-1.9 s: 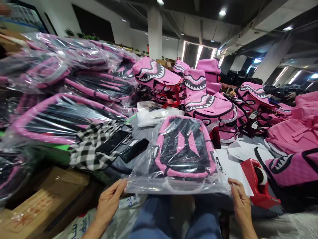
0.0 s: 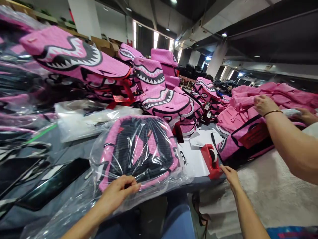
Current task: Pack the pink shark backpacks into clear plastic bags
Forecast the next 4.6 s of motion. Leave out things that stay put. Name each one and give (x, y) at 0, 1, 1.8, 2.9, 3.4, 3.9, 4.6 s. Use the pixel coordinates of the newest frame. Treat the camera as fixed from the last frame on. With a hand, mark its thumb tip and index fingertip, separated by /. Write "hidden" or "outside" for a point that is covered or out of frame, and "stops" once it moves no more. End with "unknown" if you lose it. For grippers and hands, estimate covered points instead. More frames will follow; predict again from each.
clear plastic bag: (138, 161) (135, 161) (136, 161) (143, 158) (145, 158) (145, 158) (143, 157)
left hand: (141, 183)/(130, 193) (140, 180)/(134, 187) (140, 179)/(134, 190) (112, 187)/(109, 194) (114, 186)/(110, 190) (113, 189)/(108, 192) (112, 189)/(109, 191)
right hand: (220, 164)/(219, 168) (165, 186)/(172, 188) (164, 164)/(161, 159) unknown

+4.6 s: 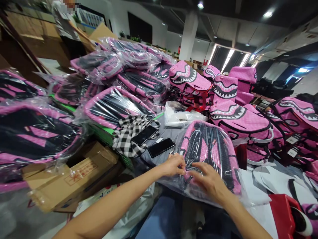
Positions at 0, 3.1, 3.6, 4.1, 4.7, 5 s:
pink shark backpack: hidden (211, 169) (212, 156) (206, 151) (210, 158) (213, 161)
left hand: (184, 174)/(182, 174) (192, 146)/(187, 143) (192, 121)/(189, 123) (186, 122)/(185, 128) (213, 119)/(209, 119) (215, 136)/(215, 132)

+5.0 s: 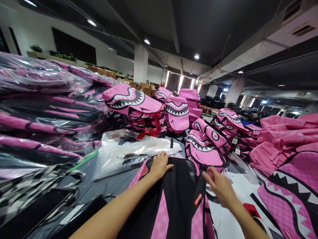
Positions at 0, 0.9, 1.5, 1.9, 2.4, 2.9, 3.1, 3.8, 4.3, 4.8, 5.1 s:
pink shark backpack: (174, 202) (163, 196) (156, 227) (163, 212) (164, 197) (157, 228) (161, 226) (164, 208) (159, 203) (154, 221) (156, 224)
left hand: (172, 165)/(171, 159) (194, 172)/(195, 172) (196, 204)/(197, 211) unknown
right hand: (201, 173)/(203, 175) (215, 178)/(217, 176) (201, 150)/(201, 152) (179, 163)/(183, 162) (181, 171)/(184, 162) (181, 195)/(180, 186) (177, 181)/(178, 176) (173, 170)/(179, 168) (181, 165)/(183, 161) outside/(150, 219) (160, 225)/(154, 211)

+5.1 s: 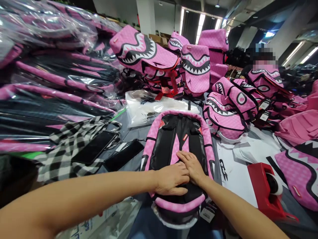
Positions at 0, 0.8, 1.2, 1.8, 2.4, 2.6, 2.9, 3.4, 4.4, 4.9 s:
pink shark backpack: (179, 163) (173, 157) (164, 144) stops
clear plastic bag: hidden hidden (157, 112) (157, 113) (171, 123) (174, 126) (171, 125) (171, 127) (171, 117) (177, 113)
left hand: (185, 196)/(182, 192) (184, 171)/(179, 156) (182, 153)/(180, 136) (179, 147)/(180, 135) (164, 124)/(164, 129) (162, 129)/(164, 132) (162, 135)/(163, 135) (171, 145)/(173, 151) (139, 117)/(142, 120) (142, 109)/(145, 114)
right hand: (180, 164)/(175, 155) (180, 159)/(177, 149) (173, 113)/(171, 114) (171, 104)/(171, 106) (164, 131)/(163, 131) (167, 131)/(165, 126) (165, 107)/(169, 110) (178, 111)/(178, 116) (196, 111)/(197, 112) (207, 101)/(204, 105)

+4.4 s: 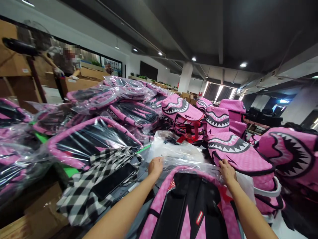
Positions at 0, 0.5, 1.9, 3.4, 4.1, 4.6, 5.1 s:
pink shark backpack: (189, 212) (189, 212) (185, 222) (197, 206) (193, 198) stops
clear plastic bag: (190, 166) (196, 162) (189, 179) (198, 206) (189, 225) (188, 221) (189, 229)
left hand: (162, 160)/(164, 163) (166, 151)/(167, 157) (155, 183)/(160, 177) outside outside outside outside
right hand: (216, 164)/(217, 166) (228, 156)/(225, 160) (233, 210)/(230, 205) outside outside outside outside

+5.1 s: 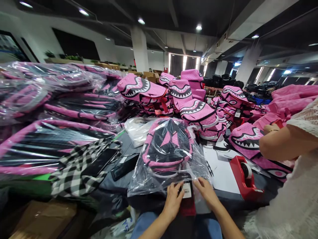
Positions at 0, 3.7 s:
clear plastic bag: (168, 159) (170, 166)
left hand: (183, 189)/(183, 181) (117, 200)/(114, 210)

